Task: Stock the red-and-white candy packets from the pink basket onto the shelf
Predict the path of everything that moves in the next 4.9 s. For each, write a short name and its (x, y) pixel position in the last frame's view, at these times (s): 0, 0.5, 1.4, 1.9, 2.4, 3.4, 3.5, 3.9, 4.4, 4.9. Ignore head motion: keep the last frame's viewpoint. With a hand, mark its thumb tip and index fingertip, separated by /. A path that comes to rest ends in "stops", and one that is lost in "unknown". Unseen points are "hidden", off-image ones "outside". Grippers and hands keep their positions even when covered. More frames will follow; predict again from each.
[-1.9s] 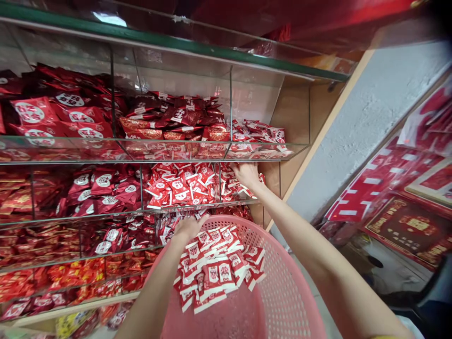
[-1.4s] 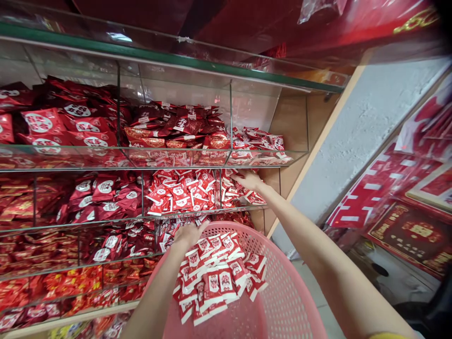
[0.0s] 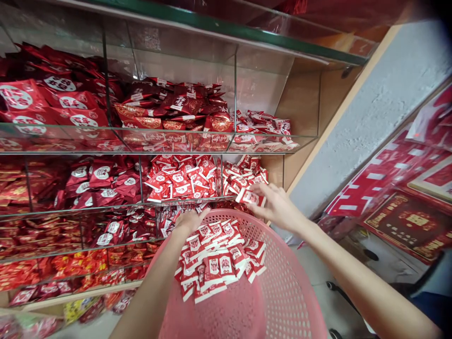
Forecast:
red-and-white candy packet: (251, 198) (254, 241) (250, 239) (250, 240) hidden hidden hidden (250, 241) stops
red-and-white candy packet: hidden hidden hidden (260, 181) (233, 217) (226, 253) stops
right hand: (250, 205)/(250, 192) (257, 244)/(255, 239) (252, 186)/(255, 187) (254, 184)/(259, 178) (232, 224)/(232, 209) (223, 257)/(225, 248) (222, 256)/(224, 247) (217, 252)/(223, 245) (239, 189)/(244, 189) (251, 188)/(254, 182)

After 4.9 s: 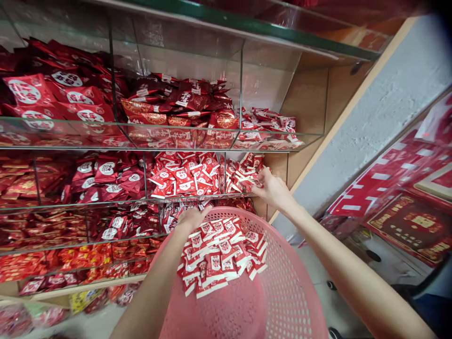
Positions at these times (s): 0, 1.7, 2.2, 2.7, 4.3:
right hand: (254, 186)/(257, 179) (234, 179)/(244, 175) (237, 182)/(243, 189) (242, 176)/(247, 183) (249, 184)/(251, 183)

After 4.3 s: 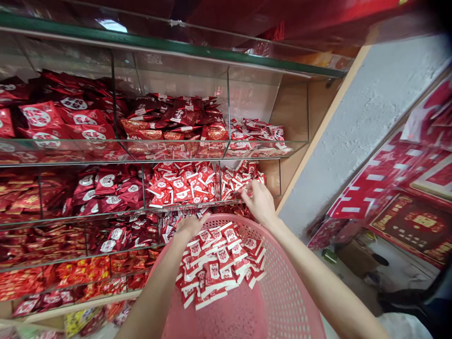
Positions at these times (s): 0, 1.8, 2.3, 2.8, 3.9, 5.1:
red-and-white candy packet: hidden hidden hidden (245, 180) (244, 233) (243, 236)
right hand: (244, 191)/(247, 190) (214, 225)/(221, 223) (231, 192)/(227, 186) (249, 181)/(246, 182) (244, 219)/(244, 220) (257, 183)/(256, 173)

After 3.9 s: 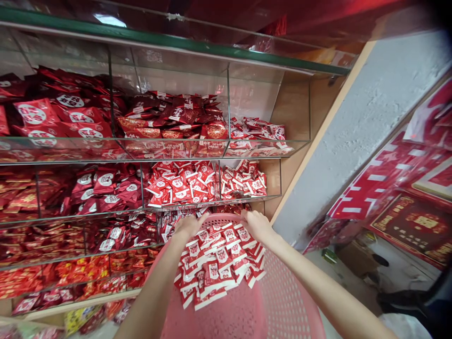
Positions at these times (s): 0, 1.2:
right hand: (244, 219)/(243, 220) (257, 183)/(256, 173)

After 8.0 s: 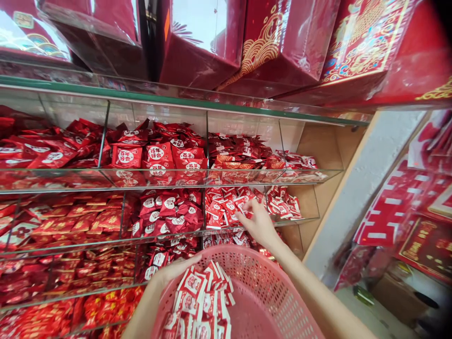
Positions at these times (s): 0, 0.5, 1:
red-and-white candy packet: (246, 207) (233, 207) (233, 206)
right hand: (241, 213)/(245, 211) (229, 209)/(235, 207) (229, 210)/(237, 207)

